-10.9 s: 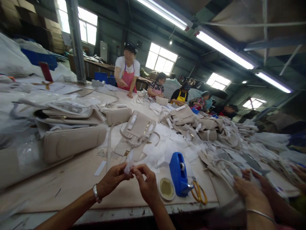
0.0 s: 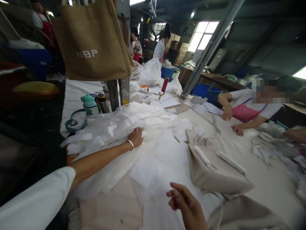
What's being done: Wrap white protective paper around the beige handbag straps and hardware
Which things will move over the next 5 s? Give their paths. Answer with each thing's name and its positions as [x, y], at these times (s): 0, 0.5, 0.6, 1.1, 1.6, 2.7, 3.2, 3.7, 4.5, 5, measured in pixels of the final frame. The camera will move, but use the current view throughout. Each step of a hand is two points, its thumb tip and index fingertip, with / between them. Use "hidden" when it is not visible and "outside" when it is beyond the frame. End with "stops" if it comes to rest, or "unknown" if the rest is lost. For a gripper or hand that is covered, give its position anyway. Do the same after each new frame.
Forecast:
bundle of white protective paper sheets: [117, 163] [115, 160] [118, 160] [130, 168] [143, 169] [159, 151] [150, 160] [157, 155] [151, 157] [150, 154]
left hand: [142, 138]/[143, 130] [138, 135]/[145, 127] [138, 136]/[146, 127] [122, 191]/[147, 173] [132, 181]/[138, 147] [135, 127]/[147, 146] unknown
right hand: [170, 182]/[165, 179] [145, 149]/[140, 151] [143, 147]/[137, 151] [151, 171]/[140, 169] [153, 158]/[150, 154] [185, 110]/[179, 106] [164, 129]/[162, 133] [157, 147]/[160, 149] [156, 131]/[156, 124] [160, 130]/[155, 122]

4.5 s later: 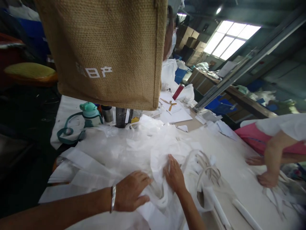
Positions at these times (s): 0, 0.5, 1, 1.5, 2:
bundle of white protective paper sheets: [155, 192] [153, 181] [164, 184] [163, 187] [157, 197]
left hand: [148, 199]/[155, 181] [147, 157]/[146, 145] [179, 161]/[182, 158] [148, 201]/[147, 186] [151, 188]/[146, 170]
right hand: [166, 166]/[169, 155] [171, 162]/[165, 148] [172, 174]/[166, 166] [183, 207]/[172, 188] [167, 208]/[165, 208]

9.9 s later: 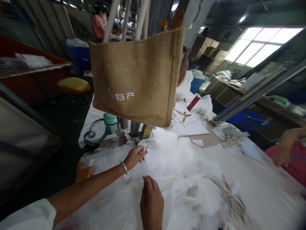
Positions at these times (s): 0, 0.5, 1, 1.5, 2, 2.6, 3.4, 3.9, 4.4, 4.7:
narrow white paper strip: [144, 151] [145, 163] [149, 163] [154, 164] [150, 164] [147, 167] [146, 164] [149, 167] [149, 173] [144, 160]
left hand: [146, 154]/[147, 149] [140, 169]/[143, 172] [147, 158]/[147, 162] [153, 166]/[155, 168] [150, 168]/[152, 168] [145, 164]/[146, 167] [142, 166]/[139, 172] [143, 168]/[137, 172] [136, 180]/[128, 185] [130, 156]/[125, 162]
right hand: [147, 187]/[144, 176] [152, 159]/[149, 147] [153, 171]/[150, 167] [159, 172]/[160, 163] [154, 165]/[152, 167] [145, 162]/[147, 168] [153, 157]/[151, 163] [166, 157]/[160, 164] unknown

